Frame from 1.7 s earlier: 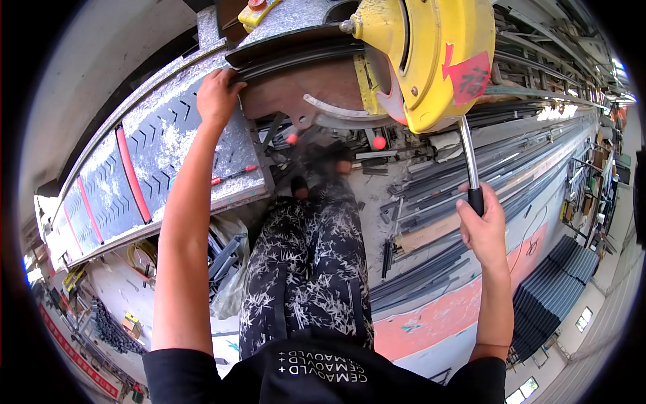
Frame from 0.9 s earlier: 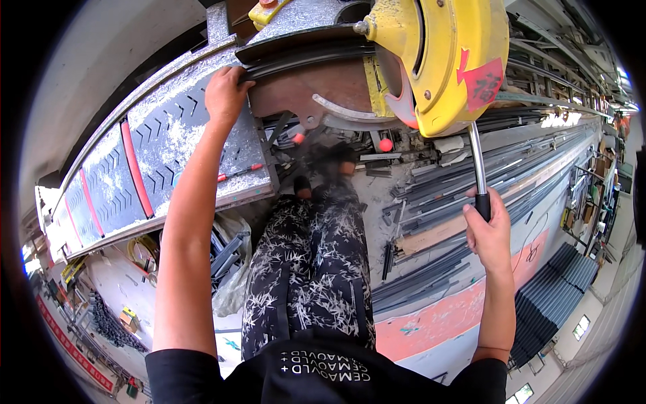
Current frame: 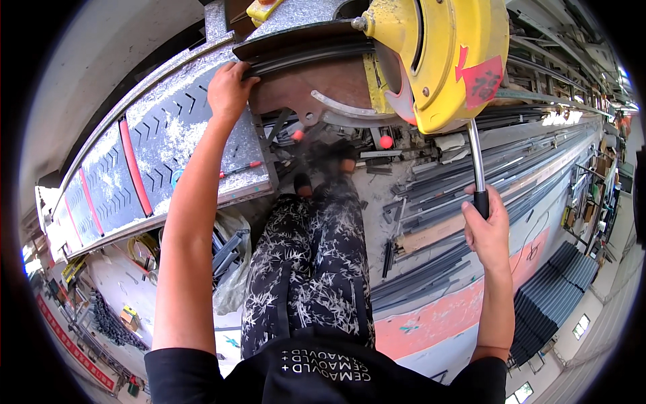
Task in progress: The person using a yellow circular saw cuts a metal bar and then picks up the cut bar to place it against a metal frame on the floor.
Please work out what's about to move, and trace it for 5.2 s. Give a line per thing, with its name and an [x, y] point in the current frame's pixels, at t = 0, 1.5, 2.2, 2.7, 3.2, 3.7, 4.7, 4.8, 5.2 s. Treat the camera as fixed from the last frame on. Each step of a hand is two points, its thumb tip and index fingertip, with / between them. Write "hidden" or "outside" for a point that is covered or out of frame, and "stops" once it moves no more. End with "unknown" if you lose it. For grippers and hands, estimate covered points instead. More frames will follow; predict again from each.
yellow circular saw head with lever handle: [448, 61] [458, 38] outside outside outside [473, 30] [460, 63] stops
long dark gray metal bar: [358, 47] [358, 50] [335, 67] [327, 59] [289, 63] [287, 60] [282, 56] stops
left hand: [254, 79]/[247, 67] [228, 90]/[221, 80] [125, 153]/[122, 146] [278, 89]/[270, 63] [195, 103]/[190, 87] [245, 77]/[228, 63] [247, 73]/[232, 62] stops
right hand: [466, 204]/[468, 193] [518, 207]/[515, 187] [557, 217]/[552, 181] [587, 226]/[574, 176] [585, 234]/[583, 173] [540, 226]/[545, 190] [475, 212]/[479, 192] stops

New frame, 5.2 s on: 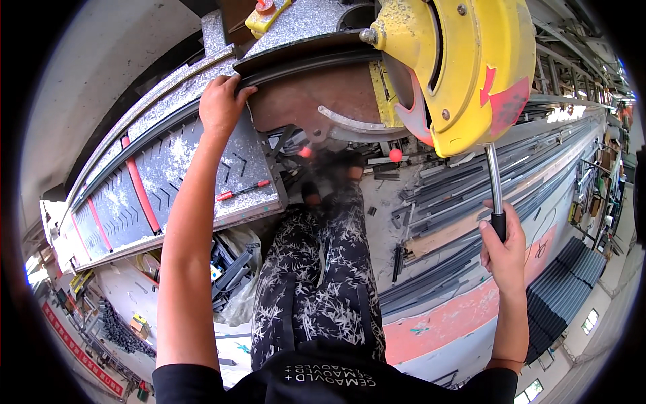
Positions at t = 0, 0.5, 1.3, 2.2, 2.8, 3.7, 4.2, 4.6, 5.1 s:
long dark gray metal bar: [286, 69] [285, 68] [285, 70] [277, 75] [271, 76] [272, 77] [279, 74] [285, 72] [288, 72]
left hand: [253, 88]/[236, 76] [251, 88]/[235, 77] [252, 88]/[236, 77] [247, 90]/[234, 77] [238, 93]/[225, 81] [240, 93]/[227, 81] unknown

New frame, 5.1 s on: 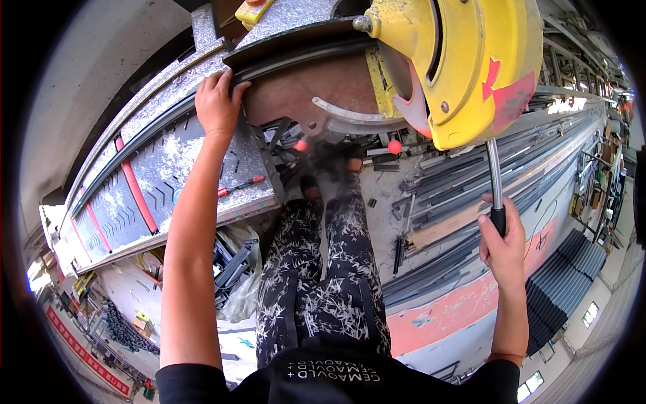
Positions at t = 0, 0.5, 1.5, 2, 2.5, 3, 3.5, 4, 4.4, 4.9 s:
yellow circular saw head with lever handle: [468, 69] [465, 70] [459, 71] [462, 50] hidden hidden hidden hidden hidden hidden
long dark gray metal bar: [282, 64] [275, 65] [257, 73] [263, 71] [279, 90] [276, 146] [288, 233] [346, 291] [337, 289] [288, 333]
left hand: [245, 81]/[228, 70] [242, 83]/[227, 72] [222, 92]/[210, 80] [218, 95]/[207, 84] [226, 120]/[216, 106] [241, 166]/[231, 153] [295, 248]/[268, 233] [350, 299]/[333, 288] [354, 292]/[342, 284] [312, 314]/[303, 305]
right hand: [482, 218]/[485, 198] [480, 219]/[483, 199] [477, 218]/[479, 198] [520, 231]/[523, 196] unknown

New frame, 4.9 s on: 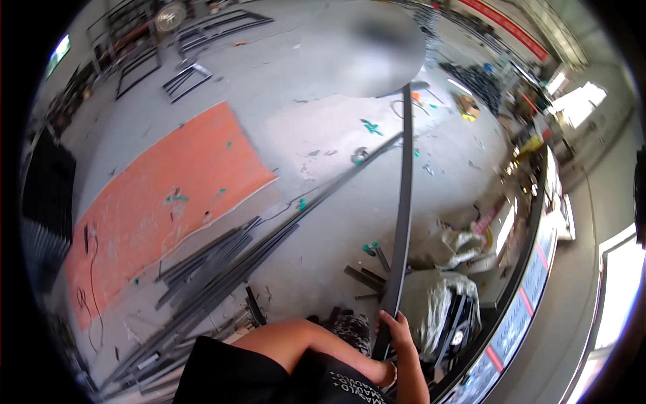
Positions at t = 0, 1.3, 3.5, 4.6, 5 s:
long dark gray metal bar: [386, 333] [357, 140] [283, 33] [254, 6] [244, 6]
left hand: [380, 388]/[385, 381] [264, 138]/[263, 143] [239, 62]/[238, 64] [239, 31]/[242, 35] [228, 10]/[225, 11]
right hand: [383, 314]/[383, 316] [351, 148]/[354, 149] [282, 35]/[285, 36] [253, 7]/[254, 8] [246, 6]/[247, 6]

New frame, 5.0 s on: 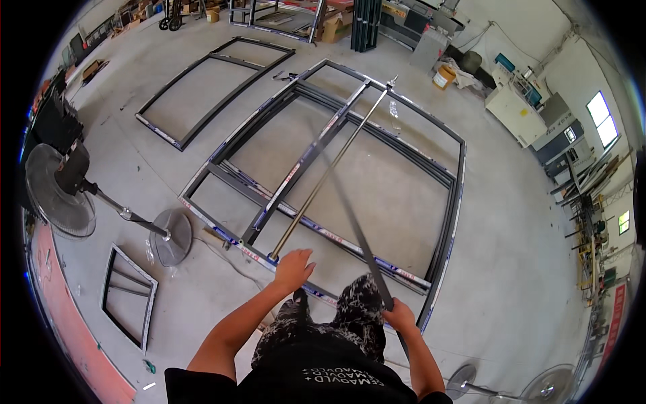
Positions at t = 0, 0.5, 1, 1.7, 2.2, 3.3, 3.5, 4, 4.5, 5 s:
long dark gray metal bar: [387, 299] [365, 233] [358, 159] [342, 148] [338, 160] [325, 149] [326, 150] [325, 151] [308, 168] [300, 179]
left hand: [314, 268]/[310, 254] [312, 234]/[314, 220] [343, 194]/[333, 193] [334, 181]/[325, 183] [320, 196]/[314, 191] [298, 196]/[295, 190] [297, 197]/[294, 191] [298, 197]/[294, 190] [295, 199]/[284, 186] [296, 192]/[283, 182]
right hand: [384, 311]/[390, 306] [376, 242]/[372, 233] [367, 150]/[366, 150] [342, 141]/[343, 145] [342, 146]/[343, 147] [330, 139]/[328, 140] [330, 140]/[329, 141] [329, 140]/[328, 142] [326, 140]/[325, 141] [332, 132]/[331, 136]

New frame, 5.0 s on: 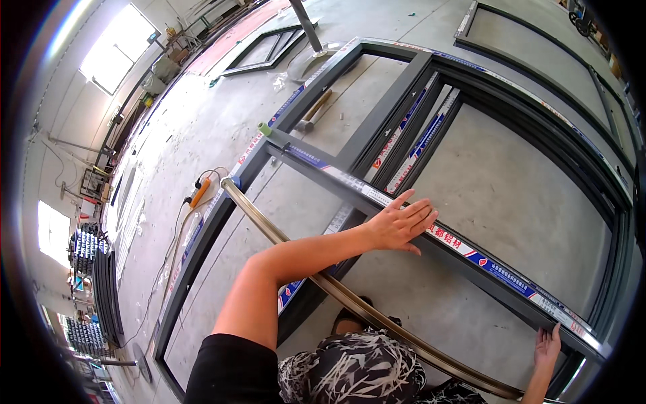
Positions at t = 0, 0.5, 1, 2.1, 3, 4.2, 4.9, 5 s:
long dark gray metal bar: [459, 263] [460, 268] [458, 270] [458, 269] [457, 270] [462, 275] stops
left hand: [416, 255]/[436, 214] [418, 254]/[434, 215] [419, 255]/[433, 215] [416, 253]/[434, 214] [411, 249]/[431, 216] [404, 245]/[422, 205] [417, 248]/[419, 209] [417, 247]/[419, 209]

